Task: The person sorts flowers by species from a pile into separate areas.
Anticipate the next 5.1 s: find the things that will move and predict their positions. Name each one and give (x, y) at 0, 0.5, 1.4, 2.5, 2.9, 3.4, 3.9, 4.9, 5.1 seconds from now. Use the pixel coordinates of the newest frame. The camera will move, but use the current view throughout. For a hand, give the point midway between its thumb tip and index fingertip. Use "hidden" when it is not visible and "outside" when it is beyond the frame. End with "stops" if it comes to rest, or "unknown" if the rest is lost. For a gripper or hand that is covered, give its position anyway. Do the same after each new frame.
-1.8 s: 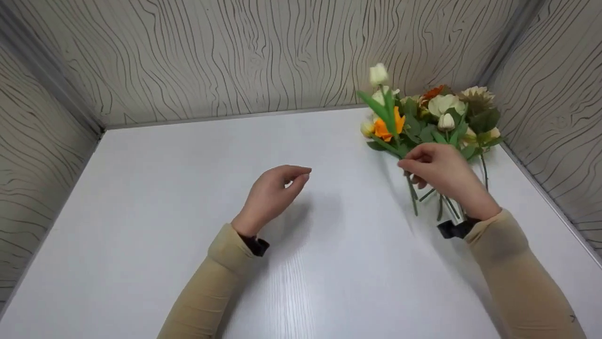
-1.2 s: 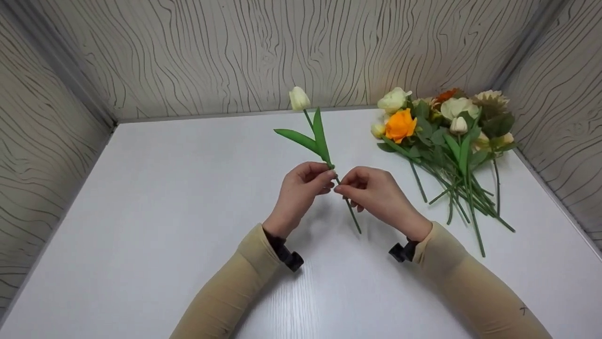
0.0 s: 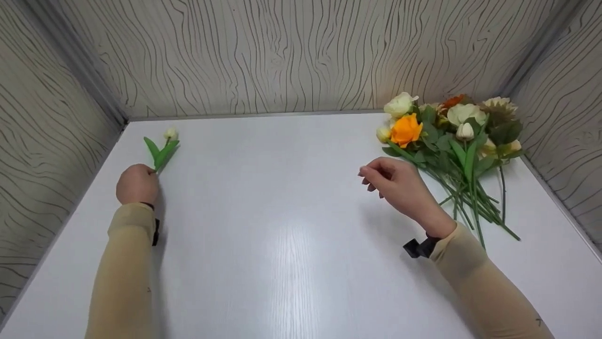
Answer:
white tulip: (158, 169) (157, 171) (168, 155) stops
white tulip: hidden hidden hidden (484, 172) (492, 153) (425, 131) (328, 142) (304, 134) (253, 128)
left hand: (162, 182) (159, 183) (334, 194) unknown
right hand: (367, 183) (367, 184) (482, 186) (482, 193) (494, 178) (430, 173) (354, 204) (353, 203) (359, 197)

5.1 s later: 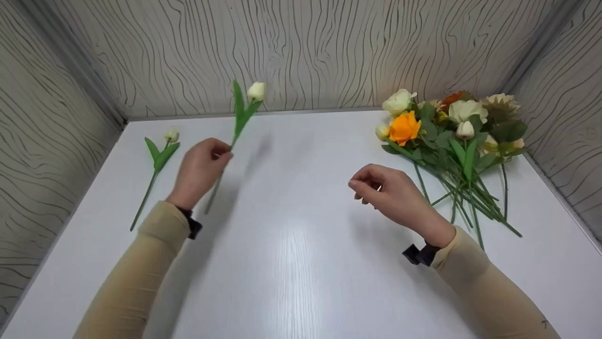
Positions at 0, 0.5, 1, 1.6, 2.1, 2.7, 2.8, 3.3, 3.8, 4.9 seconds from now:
white tulip: (235, 139) (168, 157) stops
pale pink tulip: (468, 177) (468, 177) (468, 177) (468, 177) (468, 177) (468, 176) (468, 176) (479, 158) (406, 123) (373, 138)
left hand: (240, 163) (172, 178) (166, 181) (201, 164) (337, 192) (403, 229) (402, 229) (394, 223) (383, 202) (374, 192)
right hand: (357, 196) (356, 198) (357, 198) (370, 191) (471, 187) (478, 211) (476, 211) (481, 190) (410, 153) (377, 162)

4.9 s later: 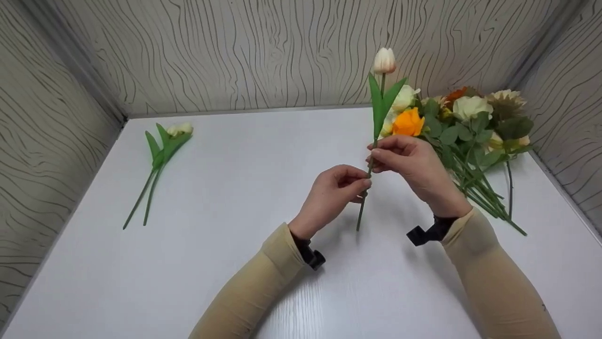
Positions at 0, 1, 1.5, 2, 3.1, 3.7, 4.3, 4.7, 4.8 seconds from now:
pale pink tulip: (376, 137) (177, 155) (178, 161) stops
peach rose with leafy stem: (505, 151) (505, 151) (505, 151) (505, 151) (505, 151) (498, 152) (508, 129) (408, 128) (389, 127)
left hand: (376, 191) (169, 191) (167, 193) (184, 179) (404, 239) (412, 244) (397, 219) (382, 200) (381, 197)
right hand: (380, 161) (347, 190) (303, 220) (330, 205) (509, 177) (487, 177) (490, 154) (411, 151) (395, 153)

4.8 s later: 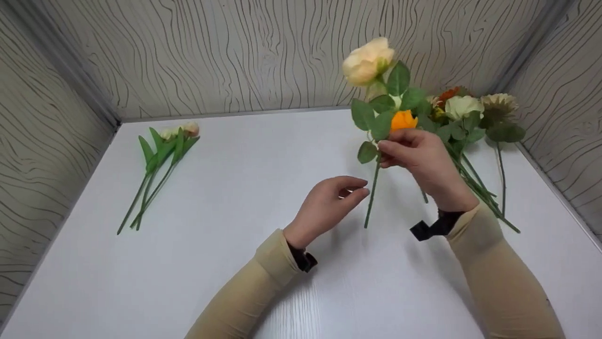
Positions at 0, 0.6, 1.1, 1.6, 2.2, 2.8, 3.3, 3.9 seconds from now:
peach rose with leafy stem: (381, 127) (362, 131) (337, 135) (322, 147) stops
left hand: (375, 197) (369, 200) (339, 190) (325, 188) (326, 190) (343, 180) (407, 228) (431, 258)
right hand: (389, 153) (369, 160) (386, 141) (390, 141) (383, 146) (413, 145) (509, 148) (503, 174)

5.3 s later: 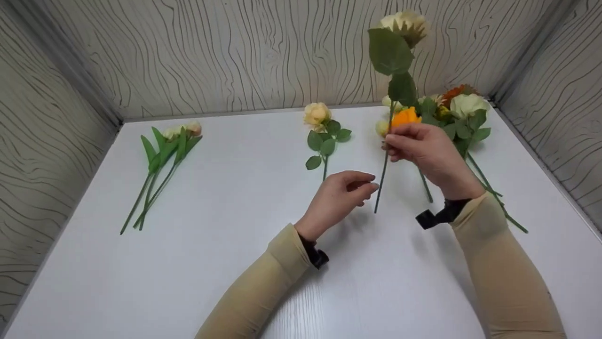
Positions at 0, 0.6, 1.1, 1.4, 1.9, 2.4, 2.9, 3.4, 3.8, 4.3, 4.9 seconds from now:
cream sunflower with dark leaves: (393, 102) (381, 117) (367, 125) (318, 130) (252, 147) stops
left hand: (385, 192) (379, 199) (368, 188) (317, 181) (257, 189) (256, 191) (288, 170) (377, 208) (422, 233) stops
right hand: (394, 146) (381, 147) (369, 153) (374, 150) (366, 157) (365, 158) (377, 158) (460, 147) (476, 163) (470, 174) (477, 169)

